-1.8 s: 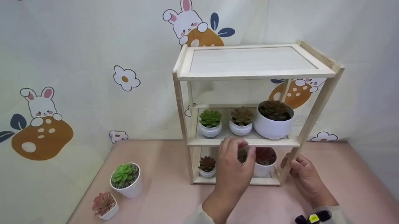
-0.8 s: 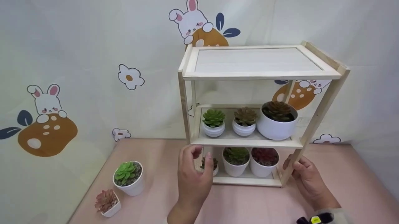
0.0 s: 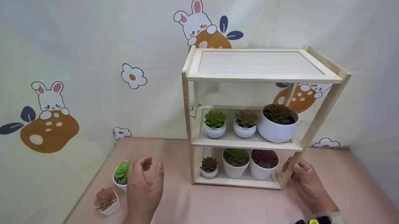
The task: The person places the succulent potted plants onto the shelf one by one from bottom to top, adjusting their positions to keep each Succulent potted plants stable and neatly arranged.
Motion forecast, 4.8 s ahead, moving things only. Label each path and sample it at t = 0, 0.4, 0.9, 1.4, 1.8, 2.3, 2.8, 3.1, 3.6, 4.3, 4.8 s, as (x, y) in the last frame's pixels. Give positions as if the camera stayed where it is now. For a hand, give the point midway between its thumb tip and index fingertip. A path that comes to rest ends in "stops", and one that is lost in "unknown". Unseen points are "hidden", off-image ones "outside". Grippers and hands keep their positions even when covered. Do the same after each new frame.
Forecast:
left hand: (154, 163) (126, 175) (89, 187) (92, 189) (101, 193) (105, 196) (109, 201) (110, 202) (109, 203) (109, 201) (111, 196)

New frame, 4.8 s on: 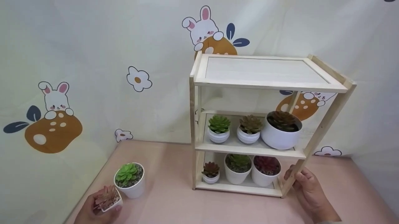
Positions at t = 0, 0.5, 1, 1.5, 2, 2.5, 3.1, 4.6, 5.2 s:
pink succulent in square white pot: (108, 198) (108, 198) (107, 196) (110, 193) (119, 192) (127, 192) (135, 189) (165, 122) (174, 88)
left hand: (111, 199) (111, 198) (109, 195) (113, 193) (119, 193) (126, 195) (135, 192) (163, 129) (173, 96)

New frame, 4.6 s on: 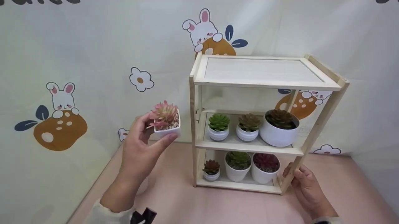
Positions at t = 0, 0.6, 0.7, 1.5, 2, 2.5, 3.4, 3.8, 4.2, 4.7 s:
pink succulent in square white pot: (166, 119) (175, 87) (178, 84) (209, 61) (221, 53) (220, 55) stops
left hand: (165, 126) (174, 95) (178, 91) (209, 69) (219, 61) (220, 62) (218, 62) (208, 58) (195, 73) (181, 109)

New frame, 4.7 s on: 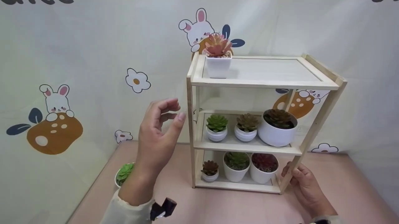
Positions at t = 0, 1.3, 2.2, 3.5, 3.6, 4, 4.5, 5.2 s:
bright green succulent in tall round white pot: (125, 175) (125, 175) (125, 175) (130, 178) (130, 178) (130, 178) (132, 177) (139, 171)
left hand: (178, 110) (150, 155) (113, 163) (128, 180) (128, 181) (129, 181) (130, 180) (138, 173)

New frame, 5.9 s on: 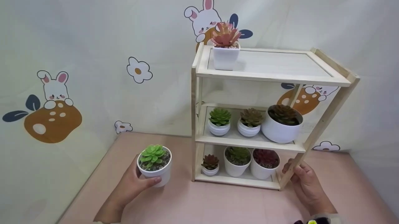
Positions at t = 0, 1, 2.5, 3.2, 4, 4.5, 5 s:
bright green succulent in tall round white pot: (155, 164) (166, 166) (207, 139) (233, 107) (290, 68) (296, 41) (293, 36)
left hand: (152, 165) (164, 167) (206, 141) (232, 107) (295, 72) (300, 45) (295, 40)

